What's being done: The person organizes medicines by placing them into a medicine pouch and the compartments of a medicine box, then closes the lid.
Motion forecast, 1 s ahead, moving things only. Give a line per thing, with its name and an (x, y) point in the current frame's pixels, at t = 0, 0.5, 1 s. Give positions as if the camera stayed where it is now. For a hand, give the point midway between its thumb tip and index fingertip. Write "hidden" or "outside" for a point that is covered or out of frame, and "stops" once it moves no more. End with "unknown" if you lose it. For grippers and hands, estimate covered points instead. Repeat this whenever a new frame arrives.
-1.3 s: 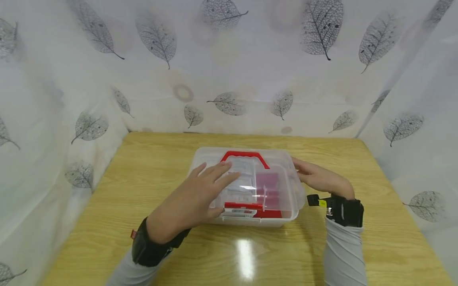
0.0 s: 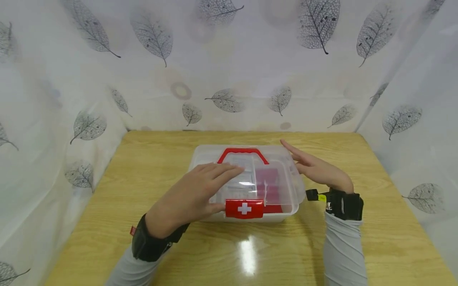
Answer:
left hand: (234, 191) (236, 203) unknown

